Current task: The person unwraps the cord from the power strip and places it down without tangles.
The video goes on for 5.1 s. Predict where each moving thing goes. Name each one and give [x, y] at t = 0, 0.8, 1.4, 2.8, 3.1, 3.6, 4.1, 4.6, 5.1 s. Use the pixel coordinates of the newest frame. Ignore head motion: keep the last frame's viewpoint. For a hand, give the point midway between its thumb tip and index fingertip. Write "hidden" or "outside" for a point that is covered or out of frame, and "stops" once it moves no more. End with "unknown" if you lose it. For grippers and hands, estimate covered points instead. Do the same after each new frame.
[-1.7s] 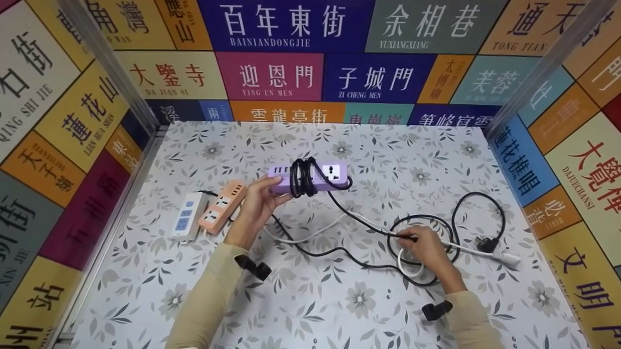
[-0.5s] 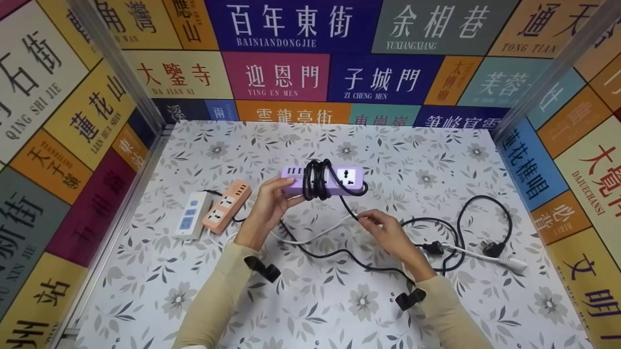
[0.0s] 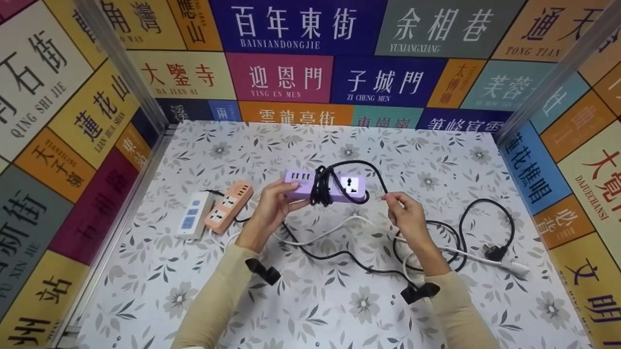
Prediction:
purple power strip with black cord: [325, 186] [294, 165] [307, 178] [308, 174] [307, 174] [315, 182] [312, 179] [297, 171] [290, 168]
left hand: [307, 176] [277, 164] [288, 172] [289, 168] [289, 170] [296, 173] [293, 174] [279, 169] [273, 167]
right hand: [390, 193] [432, 218] [479, 204] [373, 199] [367, 200] [383, 171] [391, 194] [386, 220] [386, 229]

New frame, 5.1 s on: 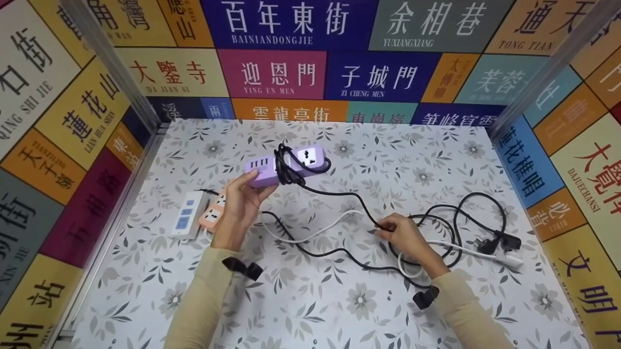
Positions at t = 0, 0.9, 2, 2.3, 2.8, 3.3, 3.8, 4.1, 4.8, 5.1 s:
purple power strip with black cord: [284, 166] [289, 168] [297, 180] [297, 179] [281, 162] [269, 153] [270, 155] [273, 158] [276, 160] [278, 162]
left hand: [267, 165] [271, 167] [277, 173] [277, 173] [264, 161] [248, 156] [251, 158] [255, 159] [257, 160] [260, 162]
right hand: [382, 225] [361, 197] [363, 178] [379, 168] [379, 207] [371, 233] [371, 223] [356, 211] [327, 199] [334, 197]

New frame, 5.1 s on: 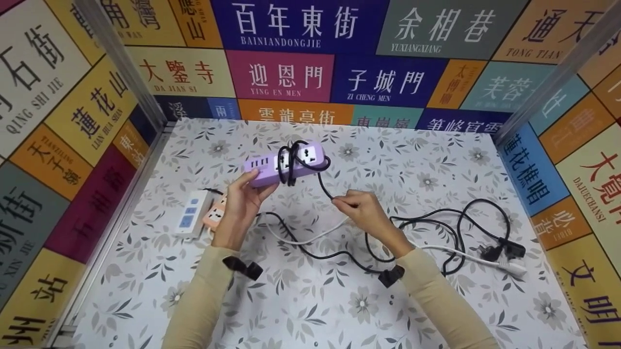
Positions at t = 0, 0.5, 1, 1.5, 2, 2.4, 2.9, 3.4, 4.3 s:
purple power strip with black cord: [284, 164] [286, 166] [274, 156] [262, 152] [256, 150] [261, 153] [267, 157] [272, 159] [275, 163]
left hand: [266, 163] [269, 166] [255, 159] [243, 157] [236, 156] [243, 157] [248, 158] [253, 161] [256, 163]
right hand: [339, 199] [356, 175] [360, 203] [369, 225] [370, 226] [361, 215] [336, 206] [334, 204] [361, 181]

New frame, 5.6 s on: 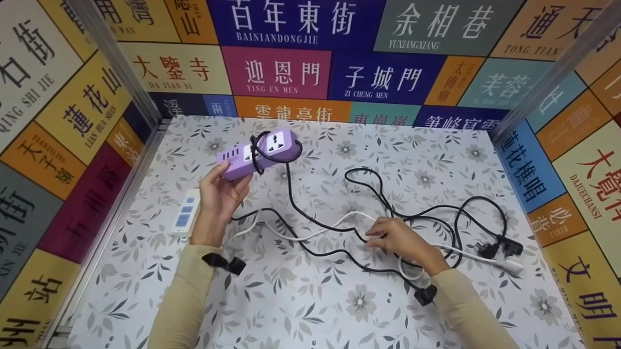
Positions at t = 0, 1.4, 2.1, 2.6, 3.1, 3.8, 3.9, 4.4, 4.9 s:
purple power strip with black cord: [257, 154] [270, 165] [262, 161] [253, 149] [258, 151] [260, 154] [261, 155] [258, 156] [269, 168]
left hand: [239, 156] [250, 164] [245, 161] [234, 154] [239, 155] [241, 157] [241, 157] [237, 159] [249, 166]
right hand: [371, 235] [349, 187] [365, 198] [365, 235] [370, 240] [338, 233] [334, 236] [331, 216] [346, 180]

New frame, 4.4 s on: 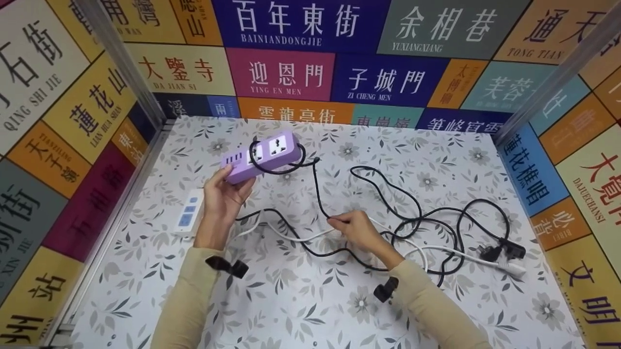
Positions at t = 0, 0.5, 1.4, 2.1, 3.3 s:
purple power strip with black cord: [261, 157] [272, 169] [232, 161] [225, 192] [239, 208]
left hand: [241, 159] [252, 166] [218, 167] [213, 197] [233, 213]
right hand: [333, 217] [348, 181] [378, 203] [398, 210] [433, 211]

